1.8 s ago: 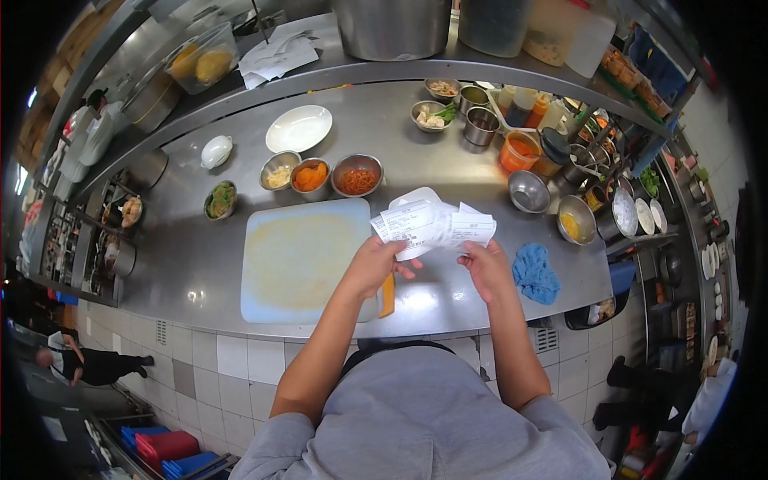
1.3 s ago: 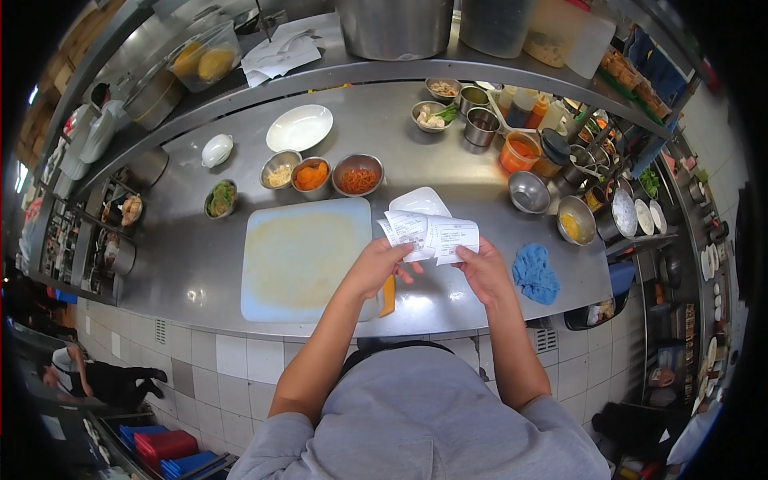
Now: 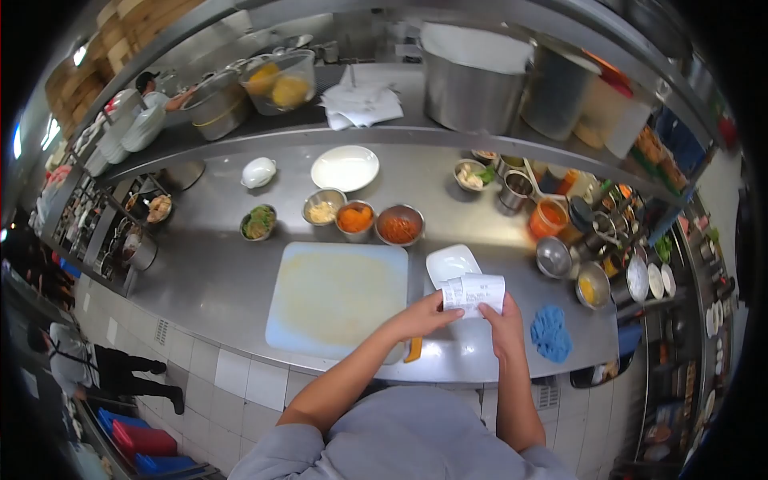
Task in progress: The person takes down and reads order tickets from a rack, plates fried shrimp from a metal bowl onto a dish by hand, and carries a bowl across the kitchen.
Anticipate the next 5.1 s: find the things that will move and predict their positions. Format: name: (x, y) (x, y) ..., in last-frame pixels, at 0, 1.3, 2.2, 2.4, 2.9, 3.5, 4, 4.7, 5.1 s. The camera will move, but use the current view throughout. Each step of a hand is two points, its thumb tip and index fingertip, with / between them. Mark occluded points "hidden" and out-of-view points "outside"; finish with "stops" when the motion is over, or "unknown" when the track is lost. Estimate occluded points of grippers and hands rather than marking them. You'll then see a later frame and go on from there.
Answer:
bunch of white paper order tickets: (473, 295) (360, 67) (356, 53) (358, 54) (338, 46) (335, 45) (335, 45) (338, 50) (346, 53)
left hand: (459, 313)/(464, 304) (310, 47)/(326, 38) (333, 53)/(344, 48) (328, 52)/(340, 45) (316, 33)/(331, 43) (317, 36)/(309, 44) (297, 25)/(310, 38) (323, 30)/(335, 38) (327, 33)/(340, 37)
right hand: (478, 303)/(482, 288) (366, 67)/(374, 52) (354, 41)/(365, 28) (359, 42)/(371, 30) (336, 30)/(354, 24) (335, 27)/(347, 20) (345, 22)/(361, 10) (336, 29)/(353, 19) (347, 30)/(364, 21)

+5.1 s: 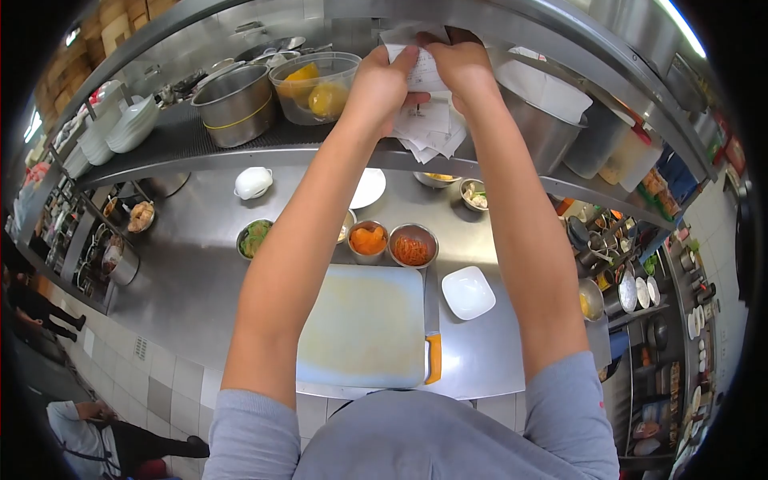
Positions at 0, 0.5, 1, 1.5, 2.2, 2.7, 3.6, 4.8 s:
bunch of white paper order tickets: (419, 70) (416, 67) (414, 73) (421, 82) (421, 118) (416, 109) (410, 110) (408, 116)
perforated metal strainer bowl: (437, 179) (437, 179) (437, 179) (437, 179) (437, 179) (437, 179) (442, 185) (526, 282)
left hand: (414, 44)/(419, 51) (414, 44)/(418, 49) (395, 86)/(361, 36) (397, 64)/(390, 48) (403, 101)/(391, 101) (412, 102)/(394, 102) (420, 106)/(397, 106) (367, 94)/(375, 119)
right hand: (423, 44)/(433, 36) (420, 42)/(428, 36) (428, 111)/(448, 75) (410, 108)/(414, 76) (431, 241)/(423, 217) (444, 215)/(446, 203) (439, 212)/(436, 203) (527, 305)/(524, 299)

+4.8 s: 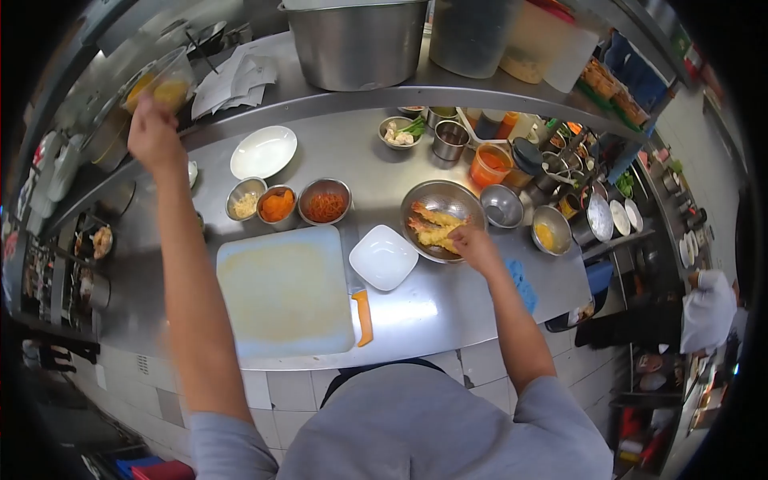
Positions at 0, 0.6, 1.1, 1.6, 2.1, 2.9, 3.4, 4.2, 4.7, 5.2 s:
white square dish: (384, 257) (386, 258) (393, 275) (400, 274) stops
fried shrimp: (440, 230) (440, 230) (440, 230) (440, 230) (440, 230) (446, 233) (450, 231) (404, 276) (394, 298) (394, 298)
left hand: (148, 95)/(171, 108) (356, 250)/(357, 236) (376, 250)/(378, 233) (393, 243)/(392, 240) (387, 246)/(390, 240) (388, 252)/(388, 240) (363, 237)/(361, 230) (374, 253)/(374, 252) (356, 265)/(355, 264) (410, 305)/(410, 286)
right hand: (452, 246)/(449, 240) (457, 238)/(451, 231) (452, 250)/(451, 231) (451, 254)/(456, 232) (429, 281)/(430, 267) (462, 235)/(458, 221) (458, 242)/(459, 227) (414, 281)/(417, 273) (441, 242)/(446, 230) (444, 235)/(445, 213)

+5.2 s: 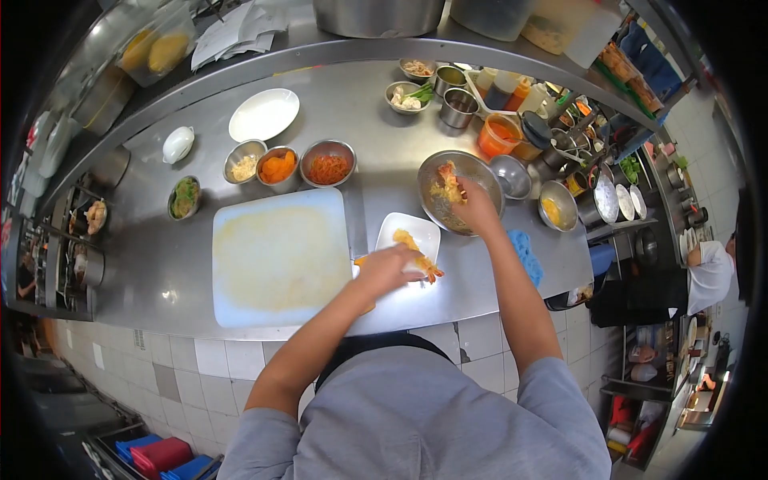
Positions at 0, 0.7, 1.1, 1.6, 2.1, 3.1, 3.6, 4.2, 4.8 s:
fried shrimp: (450, 188) (404, 255) (405, 253) (412, 255) stops
fried shrimp: (464, 185) (464, 185) (464, 185) (454, 185) (449, 187) (399, 255) (399, 256) (406, 261) (406, 261)
left hand: (417, 272)/(418, 252) (399, 285)/(404, 279) (400, 290)/(403, 281) (379, 277)/(374, 271) (379, 251)/(378, 235) (367, 248)/(376, 240) (370, 254)/(377, 236) (361, 242)/(362, 236) (361, 245)/(365, 239)
right hand: (454, 200)/(456, 178) (417, 256)/(403, 240) (422, 254)/(407, 237) (463, 198)/(466, 185) (456, 197)/(454, 180) (415, 244)/(404, 238) (416, 244)/(401, 236) (442, 257)/(442, 248) (441, 267)/(436, 258)

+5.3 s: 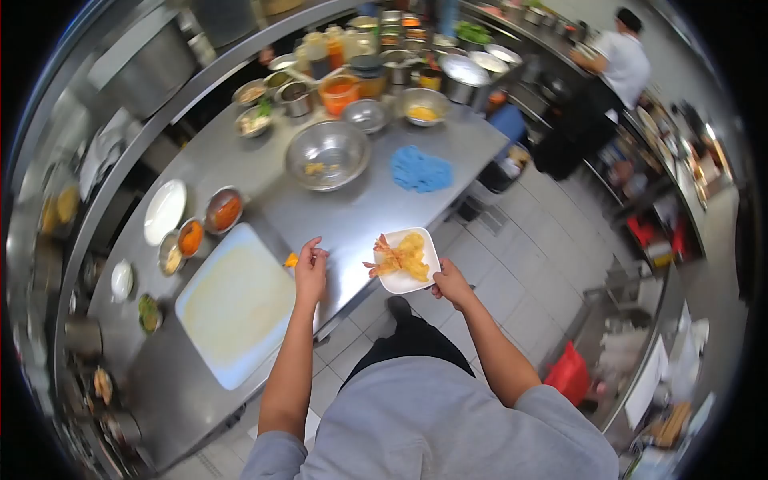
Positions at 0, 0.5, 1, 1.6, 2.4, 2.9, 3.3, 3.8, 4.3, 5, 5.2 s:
white square dish: (406, 260) (589, 329) (659, 342) (671, 318) stops
perforated metal strainer bowl: (328, 155) (328, 155) (328, 155) (328, 155) (328, 155) (328, 155) (328, 155) (328, 155) (324, 150) (307, 131) (316, 152)
left hand: (323, 251)/(322, 239) (463, 341)/(462, 334) (510, 319)/(505, 316) (516, 311)/(510, 310) (502, 309)/(497, 308) (424, 316)/(420, 311) (375, 339)/(370, 334) (305, 219)/(303, 223) (290, 152)/(280, 149) (283, 155)/(278, 153) (293, 172)/(287, 177)
right hand: (436, 273)/(433, 264) (591, 356)/(592, 349) (657, 357)/(655, 354) (671, 325)/(669, 323) (595, 335)/(599, 330) (532, 316)/(538, 299) (447, 197)/(442, 183) (415, 181)/(412, 179) (422, 176)/(419, 172) (408, 176)/(406, 171) (407, 179)/(404, 171)

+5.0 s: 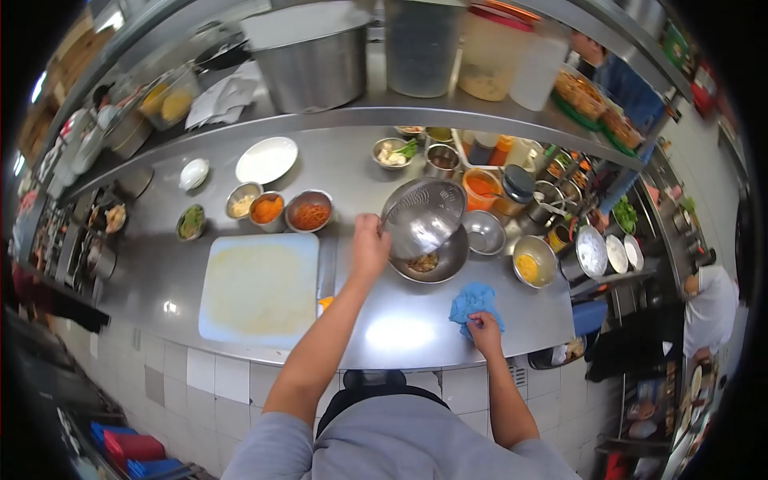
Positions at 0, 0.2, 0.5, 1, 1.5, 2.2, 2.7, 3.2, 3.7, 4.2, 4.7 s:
perforated metal strainer bowl: (422, 217) (418, 235) (438, 244) stops
round white bowl: hidden hidden hidden hidden hidden hidden hidden hidden (203, 368) outside outside
left hand: (384, 232)/(380, 226) (383, 246)/(375, 245) (337, 357)/(337, 358) (225, 440)/(226, 437) (182, 426)/(186, 427) (156, 347)/(159, 344) (166, 313)/(171, 316) (165, 327)/(172, 329) (197, 375)/(202, 378) (318, 458)/(320, 455) outside
right hand: (469, 321)/(471, 316) (466, 323)/(470, 314) (419, 351)/(418, 338) (252, 419)/(244, 410) (233, 405)/(237, 398) (223, 390)/(231, 385) (211, 455)/(222, 456) (205, 469)/(216, 472) outside outside outside

